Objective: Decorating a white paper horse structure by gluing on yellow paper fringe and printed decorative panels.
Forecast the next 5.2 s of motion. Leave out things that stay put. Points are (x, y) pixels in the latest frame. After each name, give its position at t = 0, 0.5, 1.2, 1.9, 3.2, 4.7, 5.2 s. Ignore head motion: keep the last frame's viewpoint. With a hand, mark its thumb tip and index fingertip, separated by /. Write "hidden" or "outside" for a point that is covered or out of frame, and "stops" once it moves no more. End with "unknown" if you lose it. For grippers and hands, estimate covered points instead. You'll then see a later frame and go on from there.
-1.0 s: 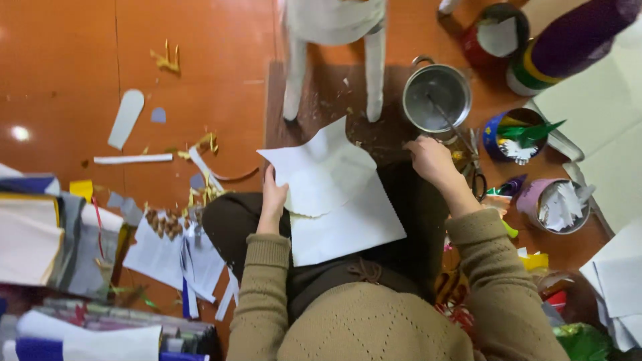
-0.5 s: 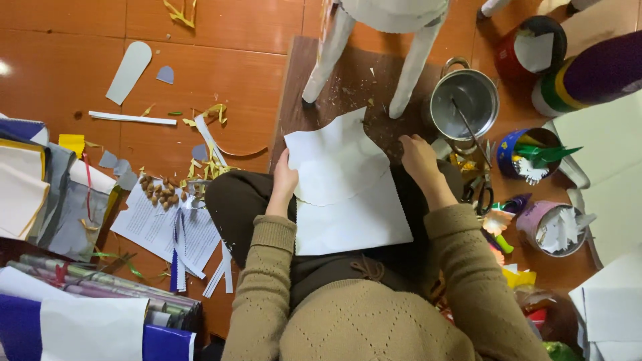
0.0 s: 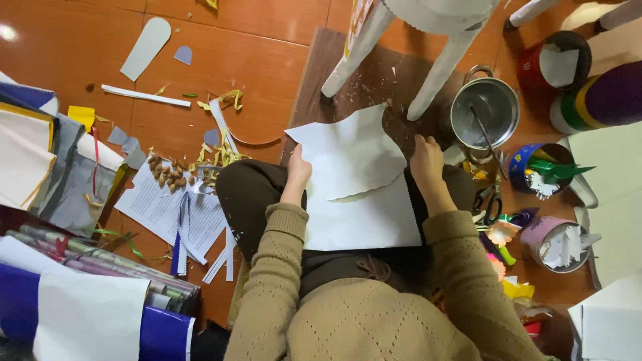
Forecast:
thin dark glue brush: (401, 139) (381, 132) (323, 147) (316, 152) (420, 149) hidden (541, 153)
left hand: (301, 167)/(299, 146) (306, 167)/(305, 144) (310, 165)/(308, 144) (309, 162)/(309, 148) (310, 162)/(318, 151) (315, 162)/(318, 152) (311, 157)/(315, 150)
right hand: (424, 149)/(418, 136) (407, 158)/(403, 150) (355, 163)/(349, 156) (348, 171)/(342, 164) (439, 155)/(434, 152) (429, 156)/(427, 155) (505, 164)/(497, 161)

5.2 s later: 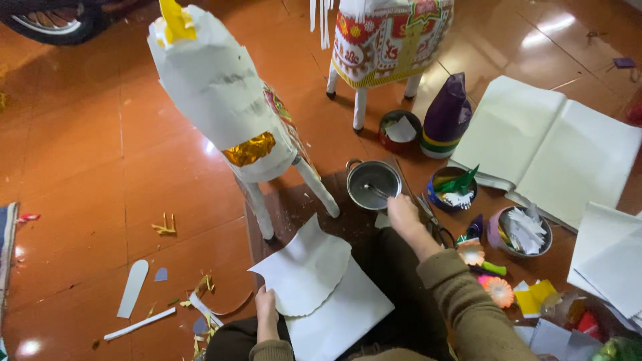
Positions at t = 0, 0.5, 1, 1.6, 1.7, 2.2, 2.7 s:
white-backed printed decorative paper panel: (302, 268) (309, 265) (315, 264) (276, 293) (277, 301) (284, 307) (287, 303)
left hand: (271, 290)/(275, 282) (281, 267)/(272, 255) (301, 271)/(290, 256) (276, 275)/(274, 284) (275, 270)/(275, 279) (243, 269)/(255, 276) (239, 265)/(248, 275)
right hand: (397, 205)/(393, 207) (282, 258)/(281, 247) (275, 240)/(283, 246) (258, 309)/(272, 304) (272, 308)/(270, 304) (277, 285)/(284, 285) (279, 279)/(285, 280)

